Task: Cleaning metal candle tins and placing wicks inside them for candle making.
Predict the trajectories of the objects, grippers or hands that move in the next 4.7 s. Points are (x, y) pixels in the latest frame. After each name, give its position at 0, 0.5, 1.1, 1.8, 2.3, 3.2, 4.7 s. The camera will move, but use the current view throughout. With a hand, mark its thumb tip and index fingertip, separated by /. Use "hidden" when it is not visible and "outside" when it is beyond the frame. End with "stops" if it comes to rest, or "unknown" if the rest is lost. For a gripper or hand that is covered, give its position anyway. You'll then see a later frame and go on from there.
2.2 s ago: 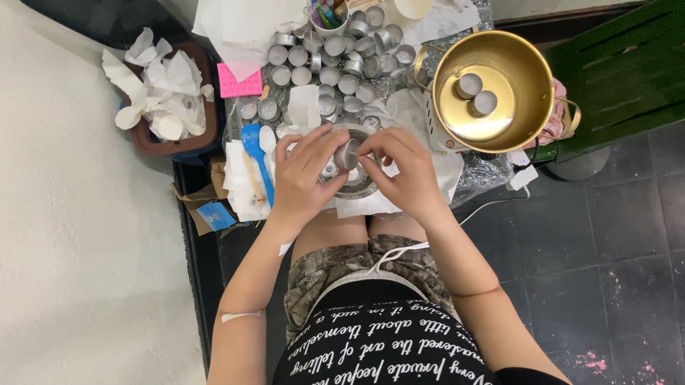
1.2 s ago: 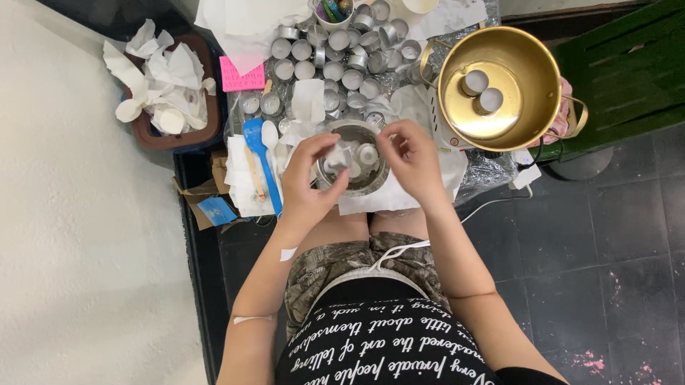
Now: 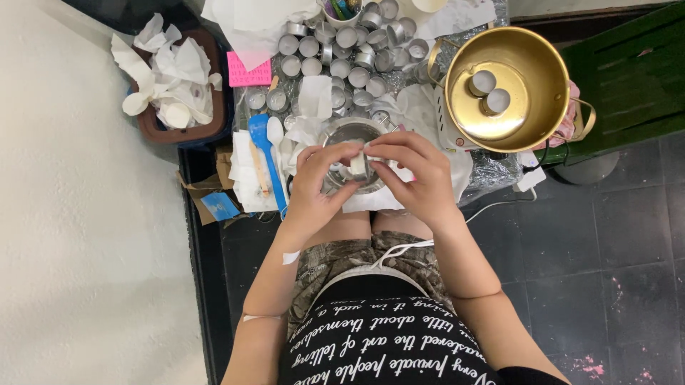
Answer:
small metal candle tin: (359, 165) (367, 176) (363, 169) (368, 170) (368, 169) (351, 163) (367, 176)
left hand: (360, 184)/(351, 151) (372, 197)/(365, 158) (368, 187)/(358, 153) (366, 188)/(361, 159) (368, 190)/(360, 159) (353, 180)/(341, 145) (369, 192)/(361, 159)
right hand: (373, 163)/(370, 149) (376, 169)/(382, 160) (389, 167)/(388, 156) (388, 174)/(386, 169) (388, 174)/(387, 172) (374, 159)/(381, 160) (379, 173)/(380, 162)

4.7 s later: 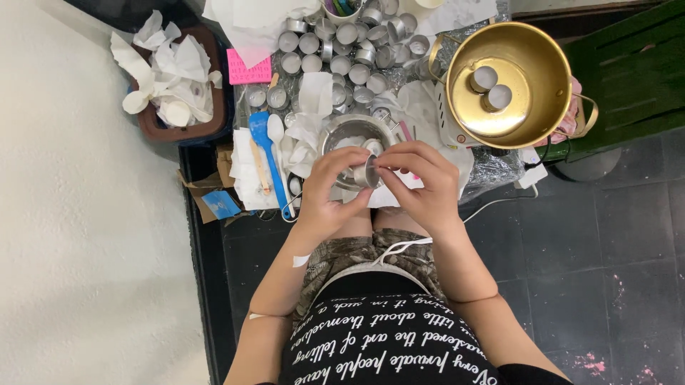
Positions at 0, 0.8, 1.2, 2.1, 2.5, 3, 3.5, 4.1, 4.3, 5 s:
small metal candle tin: (366, 172) (396, 162) (399, 161) (522, 99) (495, 114) (508, 110) (527, 104) stops
pink-handled needle tool: (416, 163) (416, 163) (416, 163) (416, 163) (416, 163) (416, 163) (416, 163) (423, 165) (425, 165) (432, 167)
pink tweezers: (406, 132) (406, 132) (406, 132) (406, 132) (406, 132) (406, 132) (406, 132) (406, 145) (408, 143) (420, 145)
left hand: (368, 188)/(360, 155) (350, 176)/(344, 174) (336, 172)/(355, 155) (328, 185)/(333, 182) (328, 185)/(331, 182) (325, 188)/(328, 184) (329, 185)/(332, 182) (335, 187)/(339, 184) (344, 190)/(349, 187) (354, 194)/(358, 191)
right hand: (378, 169)/(379, 158) (407, 147)/(392, 149) (406, 148)/(390, 151) (524, 93)/(525, 92) (497, 112)/(503, 113) (489, 94)/(493, 90) (426, 147)/(430, 141) (407, 168)/(414, 152) (407, 169)/(419, 150) (427, 167)/(435, 150)

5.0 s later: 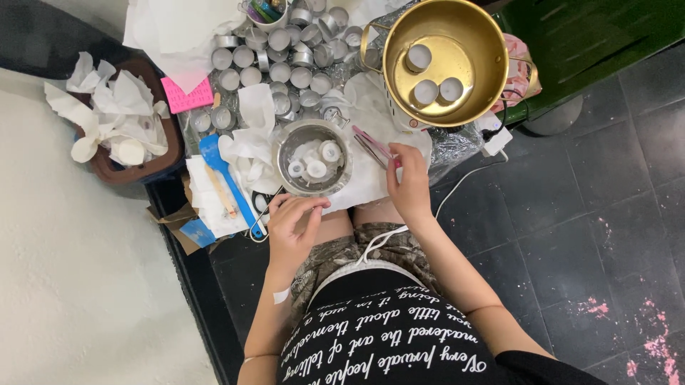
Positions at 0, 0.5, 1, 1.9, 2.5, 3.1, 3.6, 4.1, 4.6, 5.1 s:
pink-handled needle tool: (395, 163) (404, 162) (518, 77) (490, 85) (462, 86) (449, 98) (449, 94) (466, 85) (455, 99) (467, 92)
pink tweezers: (372, 147) (391, 144) stops
left hand: (320, 206)/(323, 202) (322, 207)/(325, 203) (316, 208)/(318, 203) (318, 196)/(321, 191) (315, 188)/(317, 183) stops
right hand: (391, 163)/(394, 145) (394, 163)/(400, 156) (517, 69)/(526, 60) (481, 81)/(494, 76) (448, 87)/(458, 78) (439, 96)/(450, 92) (435, 93)/(446, 88) (455, 84)/(466, 78) (446, 99)/(460, 93) (452, 92)/(465, 88)

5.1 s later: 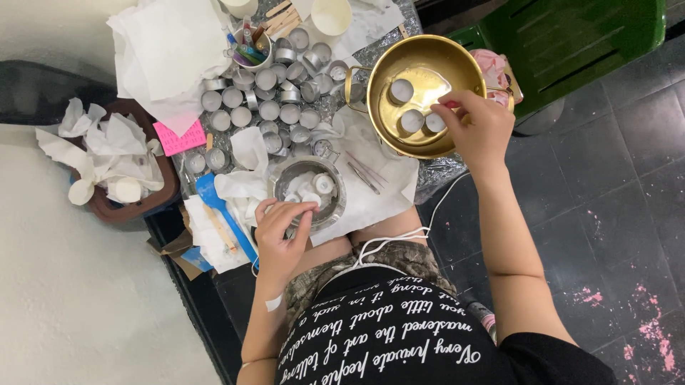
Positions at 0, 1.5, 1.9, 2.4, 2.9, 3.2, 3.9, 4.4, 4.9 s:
pink-handled needle tool: (446, 106) (445, 112) (440, 116) (451, 106) (436, 108) (439, 106) (434, 114) (436, 111) (431, 109)
left hand: (310, 212)/(313, 206) (406, 108)/(405, 111) (402, 106)/(401, 110) (403, 108)/(402, 111) (404, 111)/(400, 118) (408, 114)/(402, 117) (404, 112)/(400, 115) stops
right hand: (432, 107)/(444, 103) (433, 110)/(445, 106) (429, 115)/(439, 112) (436, 104)/(448, 101) (424, 108)/(436, 105) (427, 104)/(438, 103) (426, 113)/(433, 111) (428, 110)/(435, 108) (419, 108)/(429, 105)

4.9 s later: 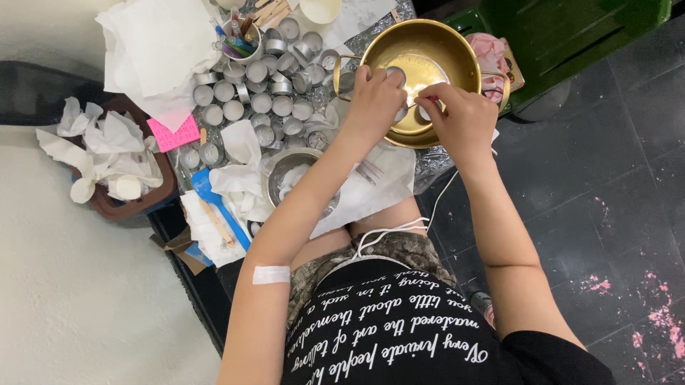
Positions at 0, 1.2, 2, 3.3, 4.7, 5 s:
right hand: (416, 99)/(426, 95) (424, 93)/(436, 90) (414, 100)/(421, 94) (422, 105)/(418, 100) (418, 99)/(427, 90) (427, 111)/(430, 102)

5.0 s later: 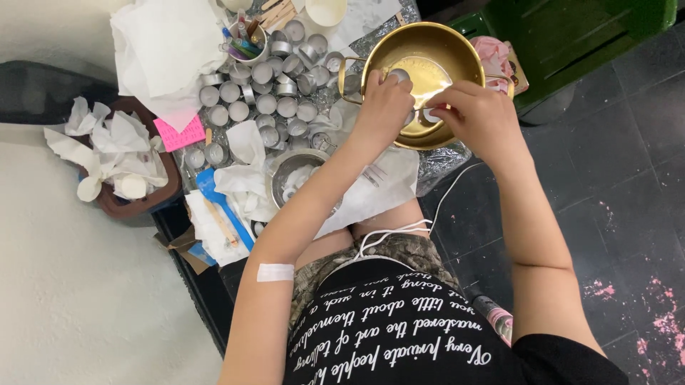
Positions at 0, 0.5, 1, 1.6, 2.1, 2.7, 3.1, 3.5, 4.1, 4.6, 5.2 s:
pink-handled needle tool: (436, 107) (433, 98) (428, 96) (433, 97) (419, 98) (432, 102) (430, 103) (435, 96) (432, 98) (423, 99) (418, 97)
right hand: (431, 113)/(434, 103) (422, 102)/(440, 99) (420, 101)/(433, 97) (432, 100)/(435, 96) (412, 104)/(422, 99) (421, 103)/(440, 104) (420, 100)/(442, 103) (424, 93)/(443, 103) (427, 102)/(434, 97) (422, 97)/(428, 94) (418, 97)/(431, 98)

